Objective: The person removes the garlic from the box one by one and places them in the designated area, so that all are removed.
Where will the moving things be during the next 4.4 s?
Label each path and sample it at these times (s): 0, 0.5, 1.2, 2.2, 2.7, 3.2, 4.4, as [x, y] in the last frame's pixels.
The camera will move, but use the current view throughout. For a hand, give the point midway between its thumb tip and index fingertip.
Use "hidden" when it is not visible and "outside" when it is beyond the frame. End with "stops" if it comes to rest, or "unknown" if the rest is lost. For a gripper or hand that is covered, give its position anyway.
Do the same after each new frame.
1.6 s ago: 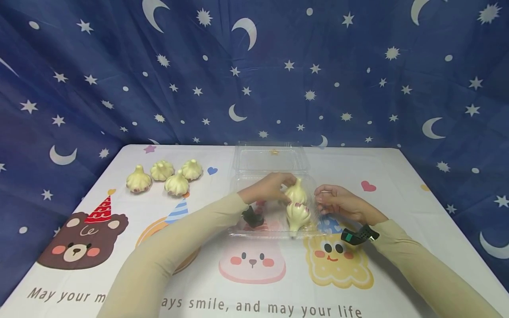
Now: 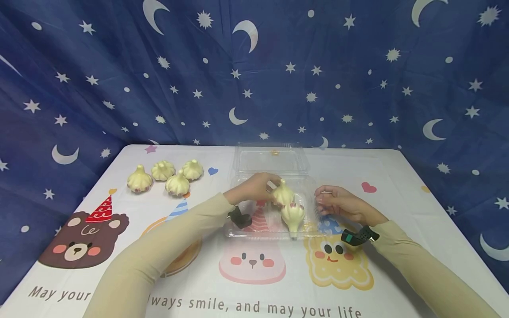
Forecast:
garlic bulb: [283, 194] [283, 200] [283, 199] [284, 200] [283, 199] [283, 197] [220, 173]
left hand: [278, 192] [279, 198] [281, 202] [282, 204] [280, 201] [280, 198] [219, 174]

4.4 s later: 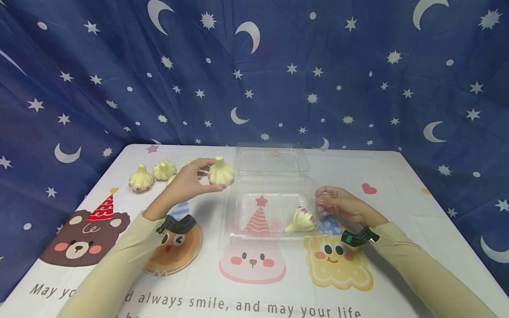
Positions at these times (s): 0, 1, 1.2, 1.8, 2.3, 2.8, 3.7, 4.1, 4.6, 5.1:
garlic bulb: [221, 173] [148, 186] [149, 190] [151, 196] [152, 195] [154, 197] [156, 191] stops
left hand: [220, 174] [146, 189] [146, 193] [150, 198] [151, 198] [153, 198] [152, 193] [148, 193] [149, 182] [187, 175]

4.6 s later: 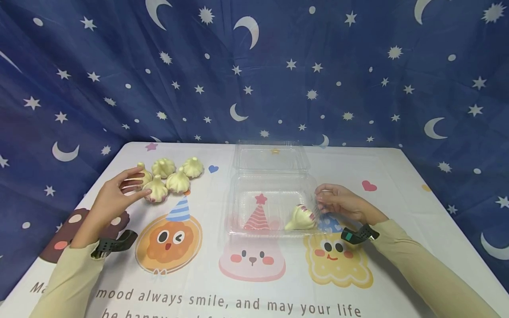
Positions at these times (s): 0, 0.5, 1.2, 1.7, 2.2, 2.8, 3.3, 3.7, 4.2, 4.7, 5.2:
garlic bulb: [302, 217] [302, 217] [302, 217] [302, 217] [301, 218] [301, 218] [299, 215] [296, 210] [294, 211] [293, 211] [288, 208]
left hand: [147, 179] [185, 173] [260, 187] [290, 202] [302, 214] [303, 216] [300, 211] [298, 207] [298, 210] [296, 215] [289, 208]

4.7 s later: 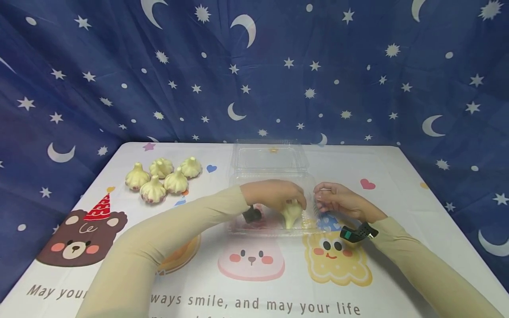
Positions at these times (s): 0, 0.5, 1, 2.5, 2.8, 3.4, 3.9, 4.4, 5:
garlic bulb: [291, 210] [287, 208] [287, 207] [194, 164] [158, 165] [124, 182] [123, 192] [126, 197] [125, 196]
left hand: [295, 214] [288, 207] [287, 205] [191, 162] [154, 164] [120, 182] [119, 191] [122, 196] [119, 197]

